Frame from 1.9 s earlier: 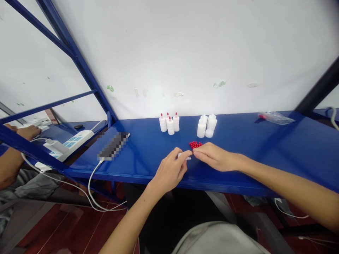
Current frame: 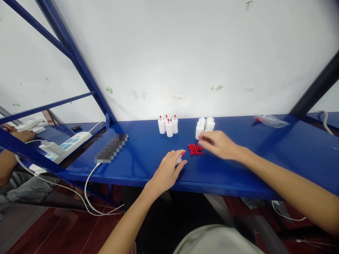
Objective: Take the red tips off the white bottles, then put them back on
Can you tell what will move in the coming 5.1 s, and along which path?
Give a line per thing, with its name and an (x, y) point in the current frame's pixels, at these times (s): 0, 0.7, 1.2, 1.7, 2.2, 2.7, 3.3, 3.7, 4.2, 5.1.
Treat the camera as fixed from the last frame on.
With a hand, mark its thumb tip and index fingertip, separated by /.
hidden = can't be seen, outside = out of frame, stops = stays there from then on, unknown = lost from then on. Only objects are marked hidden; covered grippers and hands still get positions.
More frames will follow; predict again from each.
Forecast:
white plastic squeeze bottle: (179, 159) (181, 163) (183, 163) (177, 157) (181, 164) (181, 164) (182, 166) stops
small red bottle tip: hidden hidden hidden (181, 155) (186, 159) (187, 160) hidden hidden hidden hidden
left hand: (186, 162)/(188, 153) (187, 164)/(187, 159) (192, 168)/(191, 162) (182, 159)/(186, 155) (190, 165)/(189, 161) (185, 166)/(184, 169) (186, 166)/(191, 162) (187, 166)/(191, 164) stops
right hand: (198, 142)/(201, 144) (206, 146)/(212, 150) (200, 157)/(206, 157) (218, 122)/(221, 129) (212, 123)/(216, 129) (185, 166)/(189, 163) (199, 149)/(209, 153) (203, 154)/(211, 155) (204, 154)/(204, 151) (200, 152)/(201, 154)

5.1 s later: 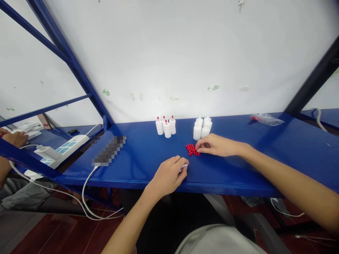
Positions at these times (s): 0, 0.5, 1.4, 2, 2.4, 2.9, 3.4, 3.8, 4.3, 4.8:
white plastic squeeze bottle: (182, 167) (185, 163) (206, 129) hidden hidden hidden hidden hidden hidden hidden
white plastic squeeze bottle: (167, 131) (167, 131) (167, 130) (169, 154) (170, 157) (179, 164) (180, 163) (171, 157) (177, 159) (176, 160)
small red bottle tip: (166, 121) (166, 121) (166, 121) (166, 143) (171, 146) (188, 159) hidden hidden hidden hidden
left hand: (186, 167)/(189, 167) (190, 168)/(192, 158) (169, 128)/(164, 126) (170, 149)/(164, 147) (171, 153)/(174, 151) (185, 167)/(186, 163) (184, 165)/(186, 157) (178, 156)/(179, 154) (184, 161)/(183, 155) (181, 160)/(181, 159)
right hand: (198, 152)/(199, 154) (189, 161)/(195, 164) (209, 120)/(212, 126) (204, 139)/(196, 137) (200, 140)/(209, 145) (187, 163)/(187, 162) (198, 144)/(206, 150) (205, 152)/(208, 153) (195, 153)/(196, 152) (202, 133)/(208, 138)

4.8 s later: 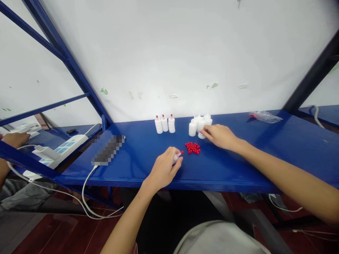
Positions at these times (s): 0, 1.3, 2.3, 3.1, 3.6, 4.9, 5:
small red bottle tip: (182, 152) (188, 159) hidden hidden hidden hidden hidden
left hand: (181, 158)/(180, 157) (188, 166)/(183, 164) (186, 162)/(185, 159) (186, 161)/(185, 158) (184, 163)/(187, 157) (178, 157)/(178, 165) (177, 157)/(178, 165)
right hand: (201, 132)/(207, 136) (187, 161)/(188, 158) (201, 147)/(207, 148) (206, 150)/(207, 151) (199, 145)/(204, 147) (203, 126)/(203, 129) (203, 127)/(203, 128)

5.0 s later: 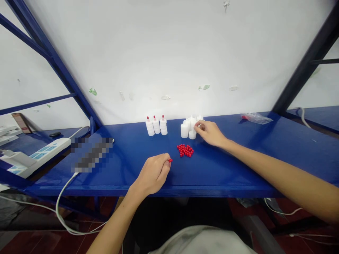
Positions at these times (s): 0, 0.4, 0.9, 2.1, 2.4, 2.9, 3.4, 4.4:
white plastic squeeze bottle: (165, 164) (166, 165) (175, 170) (172, 168) (172, 167) (171, 168) (170, 167) (170, 164)
small red bottle tip: (171, 161) (171, 161) (184, 164) hidden hidden hidden hidden hidden
left hand: (168, 161)/(168, 170) (167, 165)/(169, 168) (183, 174)/(184, 167) (181, 169)/(182, 163) (183, 171)/(182, 165) (184, 169)/(176, 171) (180, 166)/(174, 168) (173, 163)/(177, 159)
right hand: (195, 128)/(195, 130) (186, 146)/(189, 149) (183, 170)/(188, 167) (194, 150)/(197, 152) (182, 166)/(181, 167) (199, 125)/(201, 129) (191, 137)/(193, 140) (190, 154)/(197, 159)

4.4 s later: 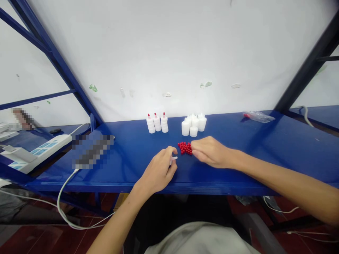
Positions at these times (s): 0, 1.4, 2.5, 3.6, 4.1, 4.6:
white plastic squeeze bottle: (171, 161) (170, 162) (175, 161) (176, 162) (175, 161) (181, 143)
small red bottle tip: hidden (173, 156) (181, 154) hidden hidden hidden
left hand: (174, 160)/(178, 156) (184, 161)/(177, 158) (181, 161)/(178, 164) (183, 163)/(184, 157) (185, 164)/(182, 152) (195, 147)/(188, 131)
right hand: (192, 151)/(199, 156) (194, 120)/(196, 125) (179, 159)/(183, 157) (197, 155)/(196, 154) (182, 156)/(187, 155) (186, 137)/(187, 145)

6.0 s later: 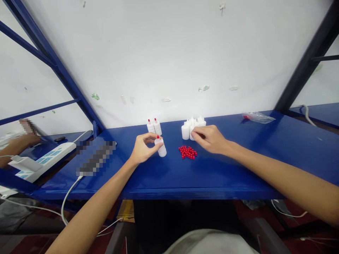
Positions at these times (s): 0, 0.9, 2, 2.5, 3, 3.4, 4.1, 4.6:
white plastic squeeze bottle: (160, 147) (169, 174) (173, 168) (173, 168) (175, 170) (173, 166) (172, 167) (172, 170)
left hand: (164, 144)/(161, 140) (180, 176)/(178, 179) (179, 170)/(180, 169) (180, 169)/(181, 169) (183, 170)/(182, 167) (184, 171)/(183, 159) (178, 164)/(175, 169) (178, 168)/(176, 172)
right hand: (193, 134)/(198, 142) (178, 178)/(184, 171) (191, 141)/(200, 146) (194, 146)/(199, 150) (191, 142)/(197, 150) (181, 166)/(185, 166) (202, 124)/(207, 135) (177, 170)/(183, 168)

